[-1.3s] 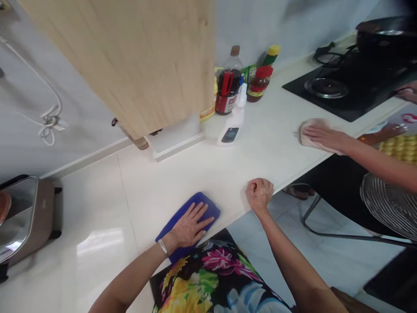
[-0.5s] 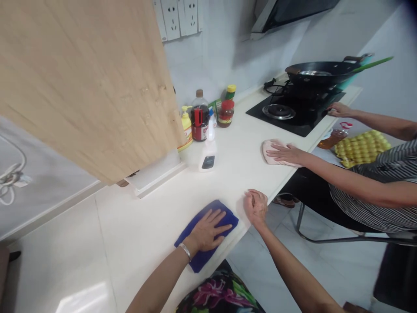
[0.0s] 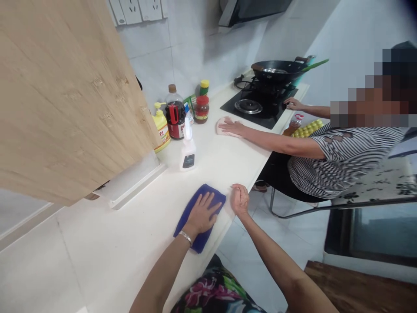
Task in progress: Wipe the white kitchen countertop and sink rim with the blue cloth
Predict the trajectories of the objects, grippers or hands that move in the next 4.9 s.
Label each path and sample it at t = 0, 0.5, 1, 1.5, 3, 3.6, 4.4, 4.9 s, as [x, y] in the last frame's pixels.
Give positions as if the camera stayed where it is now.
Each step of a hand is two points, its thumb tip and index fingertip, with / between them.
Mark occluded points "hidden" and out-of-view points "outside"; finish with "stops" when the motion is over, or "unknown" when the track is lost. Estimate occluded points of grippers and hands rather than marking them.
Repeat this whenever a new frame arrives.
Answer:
blue cloth: [200, 217] [203, 241] [207, 231] [205, 227] [201, 212] [187, 192] [194, 192] [179, 168]
left hand: [217, 217]/[222, 205] [221, 243]/[229, 226] [223, 232]/[230, 215] [225, 230]/[228, 213] [216, 215]/[217, 199] [174, 196]/[171, 186] [133, 236]/[121, 232] [132, 238]/[121, 231]
right hand: [239, 191]/[233, 189] [235, 192]/[230, 190] [234, 192]/[229, 191] [190, 177]/[200, 164] [203, 158]/[208, 151] [191, 194]/[186, 183] [186, 192]/[182, 177] [170, 168]/[170, 155]

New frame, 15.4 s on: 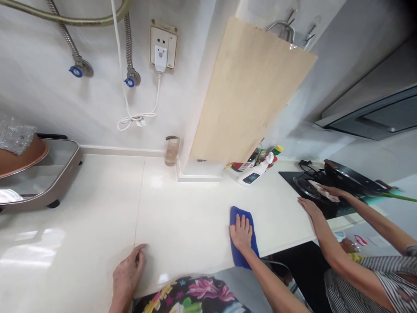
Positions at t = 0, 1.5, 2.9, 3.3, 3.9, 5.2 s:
blue cloth: [244, 237] [226, 202] [170, 198] [169, 189] [167, 210] [155, 189]
right hand: [234, 226]/[238, 216] [218, 196]/[219, 186] [159, 195]/[159, 182] [160, 185]/[162, 174] [178, 218]/[176, 206] unknown

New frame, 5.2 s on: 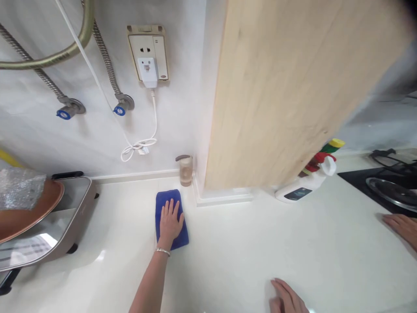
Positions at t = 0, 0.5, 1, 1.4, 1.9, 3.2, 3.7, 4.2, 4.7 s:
blue cloth: [171, 220] [168, 197] [173, 231] [182, 279] [181, 279] [176, 262] [175, 262] [175, 265] [174, 246]
left hand: [181, 214]/[178, 202] [179, 194]/[176, 184] [184, 227]/[181, 212] [185, 283]/[185, 261] [162, 271]/[160, 267] [165, 272]/[163, 282] [165, 278]/[163, 284] [175, 264]/[173, 248] [175, 241]/[178, 225]

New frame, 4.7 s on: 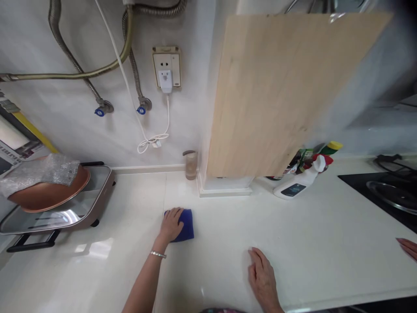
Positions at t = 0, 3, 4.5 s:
blue cloth: [179, 225] [175, 188] [187, 200]
left hand: [181, 221]/[183, 209] [184, 186]/[181, 178] [194, 202]/[194, 191]

